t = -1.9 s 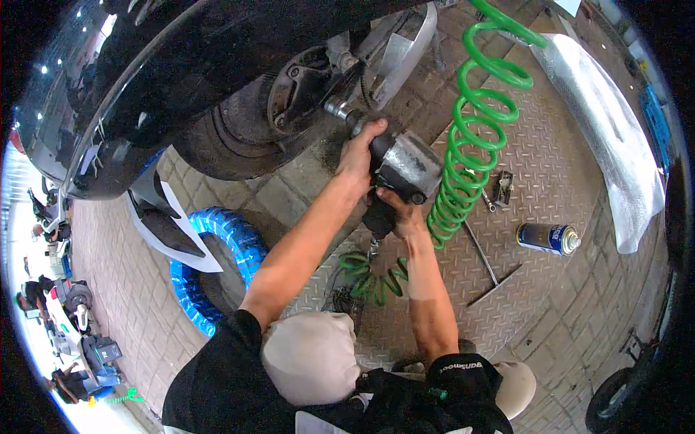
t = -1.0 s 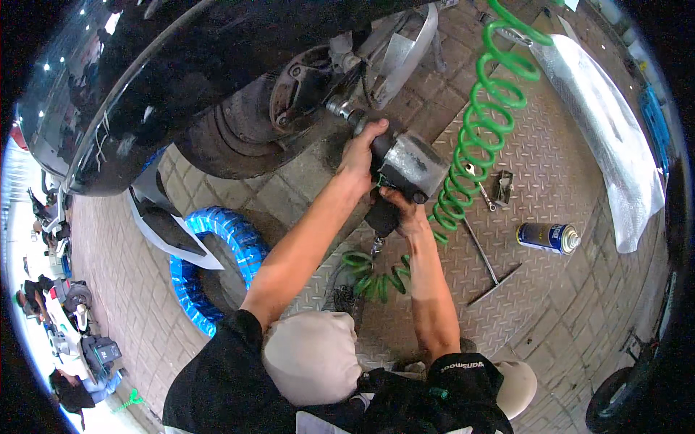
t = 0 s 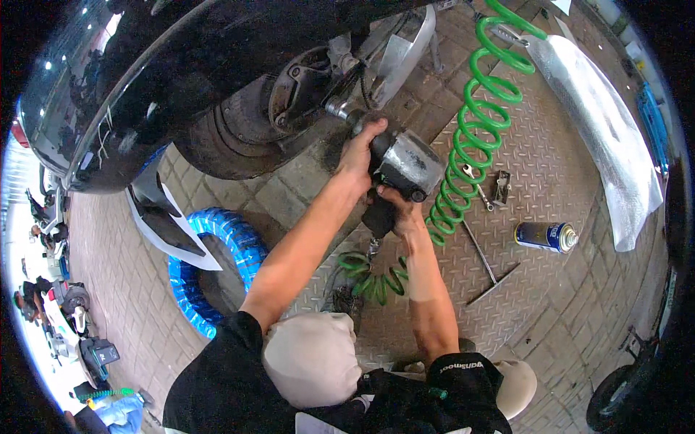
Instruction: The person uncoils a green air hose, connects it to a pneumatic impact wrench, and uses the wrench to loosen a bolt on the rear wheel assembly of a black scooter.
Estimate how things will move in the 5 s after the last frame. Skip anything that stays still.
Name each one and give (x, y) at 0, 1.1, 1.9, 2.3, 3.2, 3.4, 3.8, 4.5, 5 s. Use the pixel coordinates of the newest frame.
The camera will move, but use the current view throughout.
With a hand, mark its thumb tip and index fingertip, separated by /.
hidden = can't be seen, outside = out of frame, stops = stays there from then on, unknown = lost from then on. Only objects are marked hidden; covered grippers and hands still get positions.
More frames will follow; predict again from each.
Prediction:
pneumatic impact wrench: (402, 159) (405, 160) (407, 161) (407, 163) (429, 190) (432, 219) (421, 245) (400, 271) (399, 271)
green coiled air hose: (476, 141) (476, 142) (477, 143) (481, 146) (506, 162) (507, 172) (489, 216) (485, 217) (484, 177)
left hand: (380, 121)/(390, 127) (386, 122)/(391, 129) (387, 123)/(392, 130) (386, 122)/(393, 130) (409, 157)/(415, 165) (413, 187)/(422, 195) (367, 210)/(375, 214) (410, 205)/(409, 196) (418, 209)/(412, 206)
right hand: (378, 190)/(380, 179) (384, 190)/(387, 180) (386, 193)/(384, 183) (383, 191)/(383, 184) (405, 219)/(404, 205) (417, 246)/(418, 230) (417, 271)/(436, 246) (426, 288)/(426, 266) (412, 272)/(420, 255)

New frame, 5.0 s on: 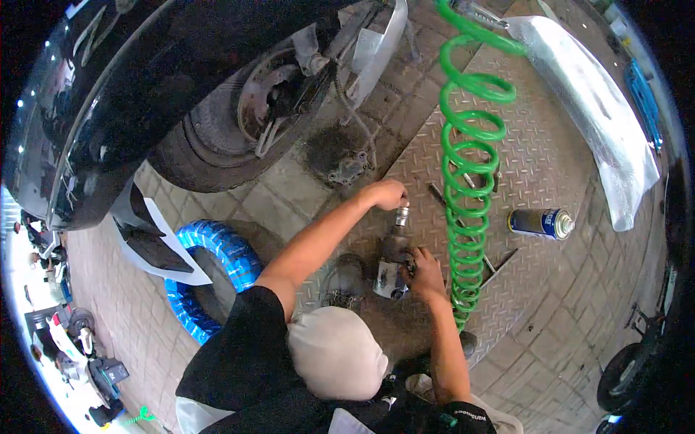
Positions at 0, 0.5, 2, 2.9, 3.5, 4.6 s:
small black cylindrical part: hidden hidden (352, 209) (368, 279) stops
left hand: (407, 204)/(401, 202) (405, 202)/(404, 197) (361, 207)/(359, 209) (378, 279)/(372, 269) stops
right hand: (406, 269)/(414, 251) (399, 270)/(405, 249) (378, 184)/(385, 171) (301, 123)/(332, 82) (300, 121)/(324, 85) (308, 125)/(332, 90)

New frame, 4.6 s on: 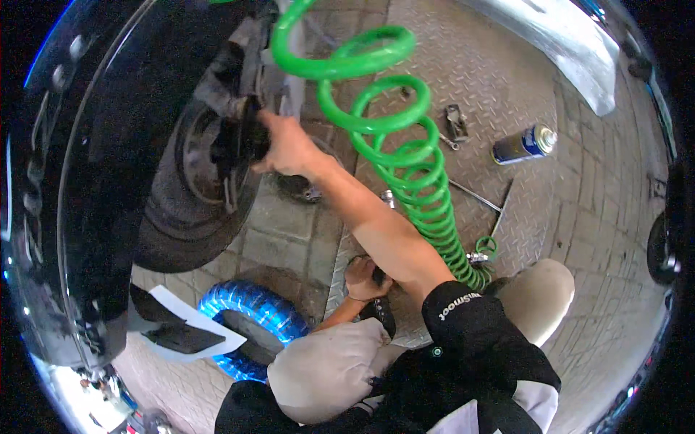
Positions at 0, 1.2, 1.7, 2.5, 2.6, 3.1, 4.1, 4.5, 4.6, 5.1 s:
left hand: (391, 273)/(381, 260) (385, 273)/(378, 268) (385, 272)/(378, 268) (385, 269)/(376, 264) (385, 268)/(376, 263) (378, 267)/(369, 264) (221, 138)/(221, 144) stops
right hand: (256, 165)/(261, 122) (409, 90)/(407, 86) (435, 101)/(440, 93) (440, 130)/(442, 123) (452, 121)/(451, 113) (437, 190)/(435, 187) (437, 220)/(427, 205) (439, 218)/(431, 204) (443, 214)/(437, 204) (444, 218)/(435, 212)

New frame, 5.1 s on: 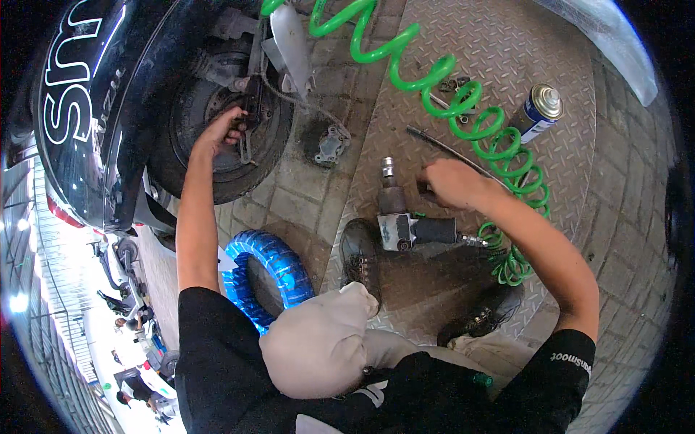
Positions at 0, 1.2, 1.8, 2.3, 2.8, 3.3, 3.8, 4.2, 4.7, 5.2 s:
left hand: (240, 111)/(244, 115) (237, 109)/(242, 115) (236, 114)/(241, 118) (240, 110)/(245, 114) (242, 111)/(245, 115) (242, 107)/(247, 114) (242, 112)/(245, 117) (241, 114)/(244, 119) (267, 153)/(268, 162) (344, 210)/(339, 201)
right hand: (439, 190)/(432, 184) (445, 178)/(428, 163) (451, 173)/(442, 167) (454, 172)/(448, 162) (445, 171)/(432, 156) (455, 167)/(436, 151) (445, 163)/(435, 149) (447, 170)/(439, 149) (456, 160)/(437, 145) (449, 160)/(440, 137)

